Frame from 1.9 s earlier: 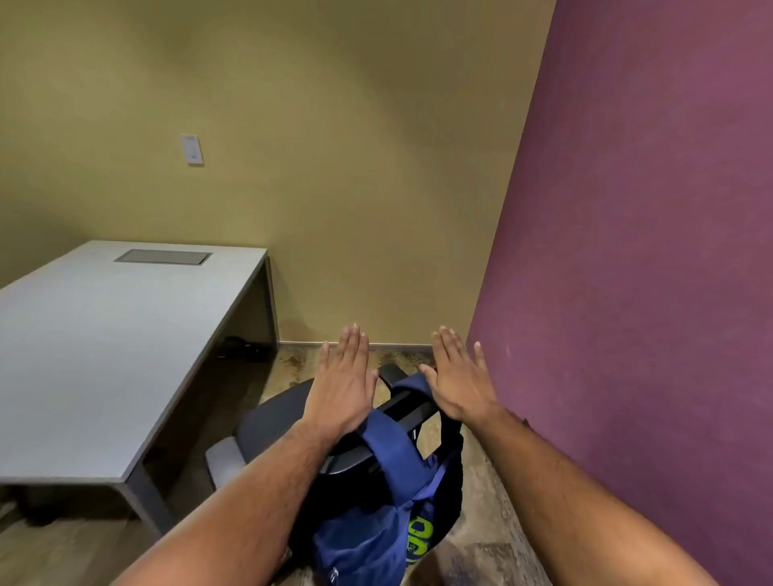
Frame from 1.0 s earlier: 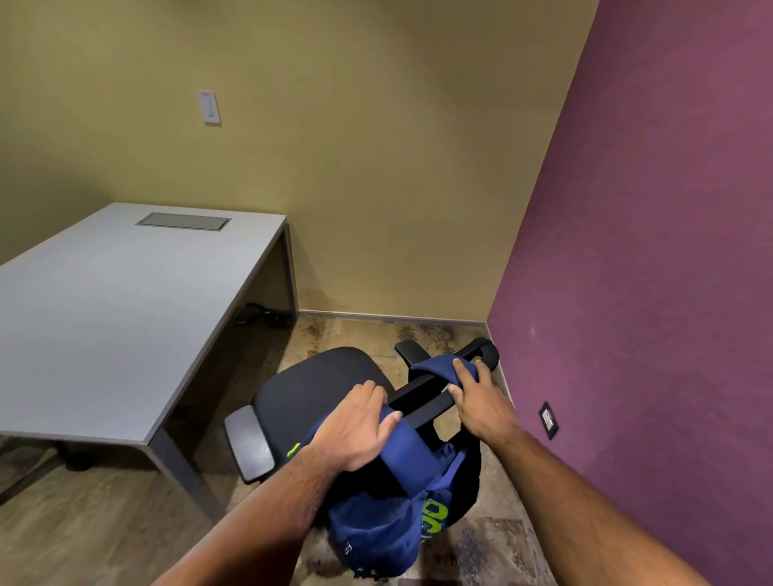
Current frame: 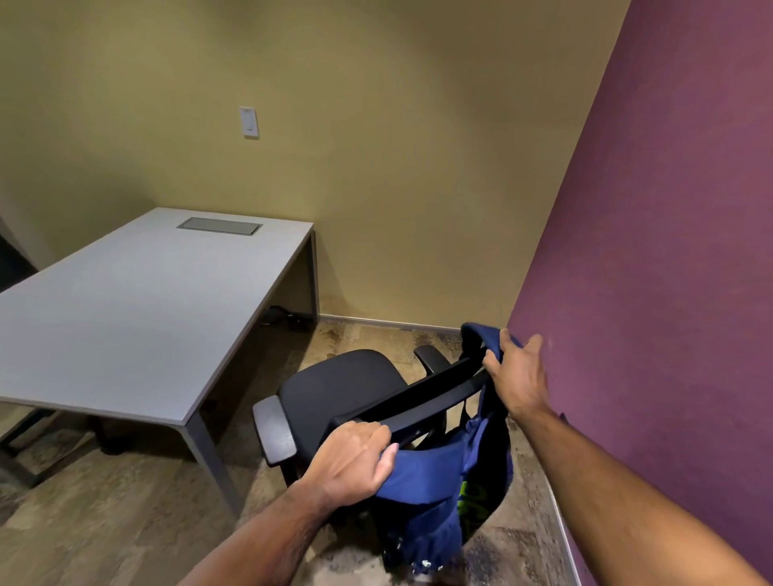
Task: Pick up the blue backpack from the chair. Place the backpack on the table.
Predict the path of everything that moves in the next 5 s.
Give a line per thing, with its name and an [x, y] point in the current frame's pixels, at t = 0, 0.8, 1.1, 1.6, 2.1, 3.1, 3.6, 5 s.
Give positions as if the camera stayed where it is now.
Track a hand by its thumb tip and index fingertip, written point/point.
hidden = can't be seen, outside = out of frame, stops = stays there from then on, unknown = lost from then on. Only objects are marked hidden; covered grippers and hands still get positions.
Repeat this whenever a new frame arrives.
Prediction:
blue backpack with green lettering: [441, 489] [559, 531] [542, 575] [502, 568] [575, 490] [572, 316] [509, 255] [364, 186]
left hand: [392, 445]/[375, 455] [530, 480]/[504, 417] [501, 438]/[506, 433] [534, 447]/[534, 448] [564, 385]/[579, 389] [533, 255]/[534, 258] [478, 218]/[478, 220] [331, 150]/[328, 145]
right hand: [491, 351]/[508, 329] [591, 337]/[609, 359] [629, 367]/[661, 387] [613, 522]/[608, 490] [676, 426]/[659, 421] [608, 259]/[598, 257] [530, 211]/[524, 211] [359, 138]/[358, 140]

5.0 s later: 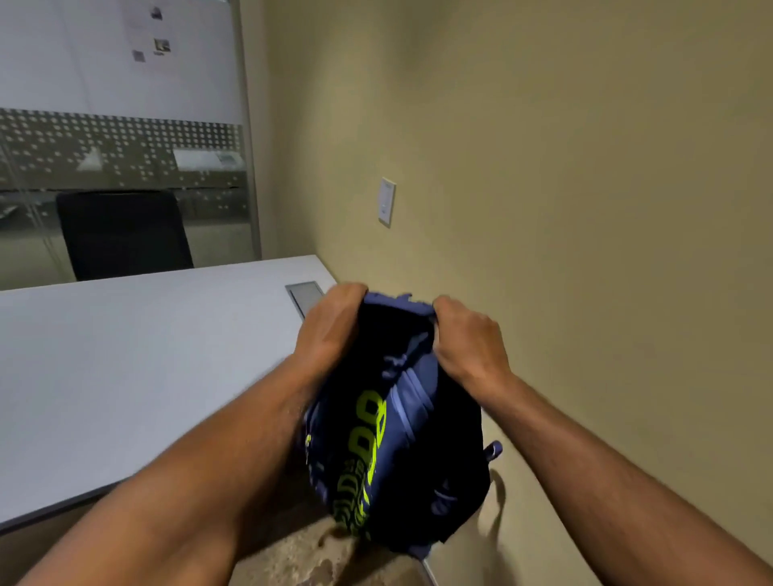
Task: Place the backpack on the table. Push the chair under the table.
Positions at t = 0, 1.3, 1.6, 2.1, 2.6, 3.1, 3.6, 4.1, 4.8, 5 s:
blue backpack with green lettering: [396, 429] [362, 304] [362, 315] [356, 307] [357, 301] [354, 285] stops
left hand: [357, 311]/[362, 299] [366, 206]/[370, 200] [363, 216]/[368, 213] [355, 222]/[357, 197] [352, 243]/[354, 218] [381, 297]/[374, 274] [409, 356]/[400, 324] [410, 491]/[404, 435] outside outside
right hand: [445, 318]/[442, 319] [394, 211]/[396, 217] [392, 225]/[395, 226] [379, 230]/[395, 224] [387, 252]/[405, 242] [423, 306]/[438, 286] [461, 366]/[479, 338] [484, 527]/[518, 482] outside outside

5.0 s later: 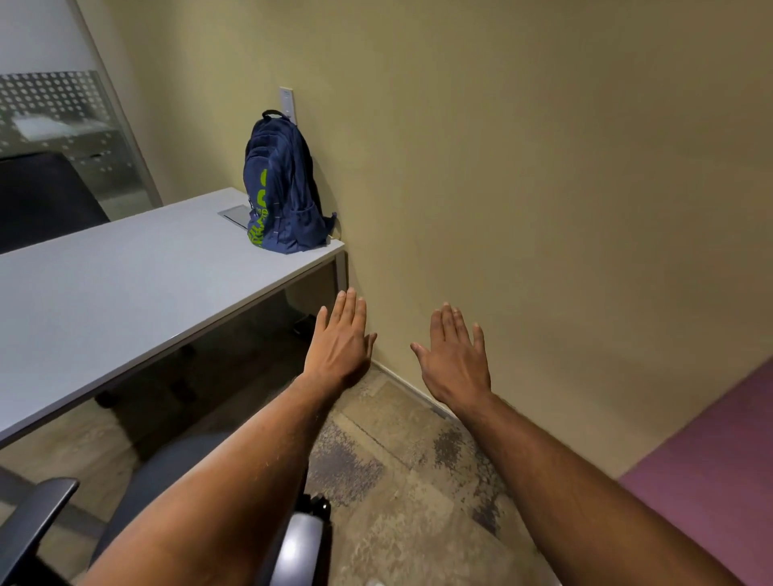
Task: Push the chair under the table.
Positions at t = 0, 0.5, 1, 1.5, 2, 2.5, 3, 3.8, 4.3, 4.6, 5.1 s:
black office chair with armrests: [169, 483] [169, 483] [169, 483] [169, 483] [169, 483] outside [202, 548] [216, 457] [212, 425] [211, 402] [220, 389]
left hand: [374, 329]/[359, 295] [320, 434]/[308, 379] [190, 536]/[199, 455] outside outside outside outside outside [39, 394]/[49, 398] [82, 353]/[90, 363] [131, 313]/[115, 312]
right hand: [416, 339]/[441, 307] [366, 445]/[407, 401] [253, 550]/[320, 492] outside outside outside outside [71, 452]/[112, 423] [130, 362]/[153, 349] [166, 320]/[180, 327] [195, 287]/[200, 285]

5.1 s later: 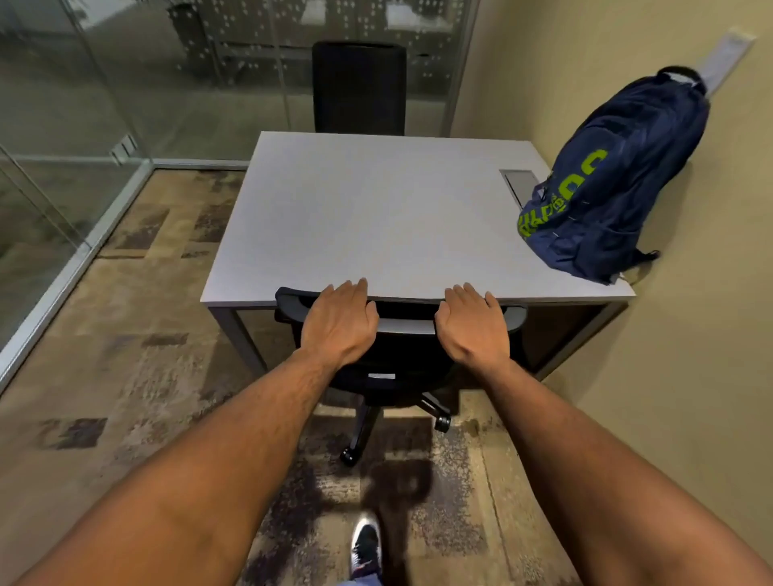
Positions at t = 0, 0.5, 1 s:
black office chair with armrests: [396, 356] [411, 331] [413, 323]
left hand: [370, 301]/[359, 281] [387, 273]/[372, 253] [388, 266]/[381, 254]
right hand: [446, 302]/[450, 294] [459, 271]/[459, 269] [458, 262]/[457, 265]

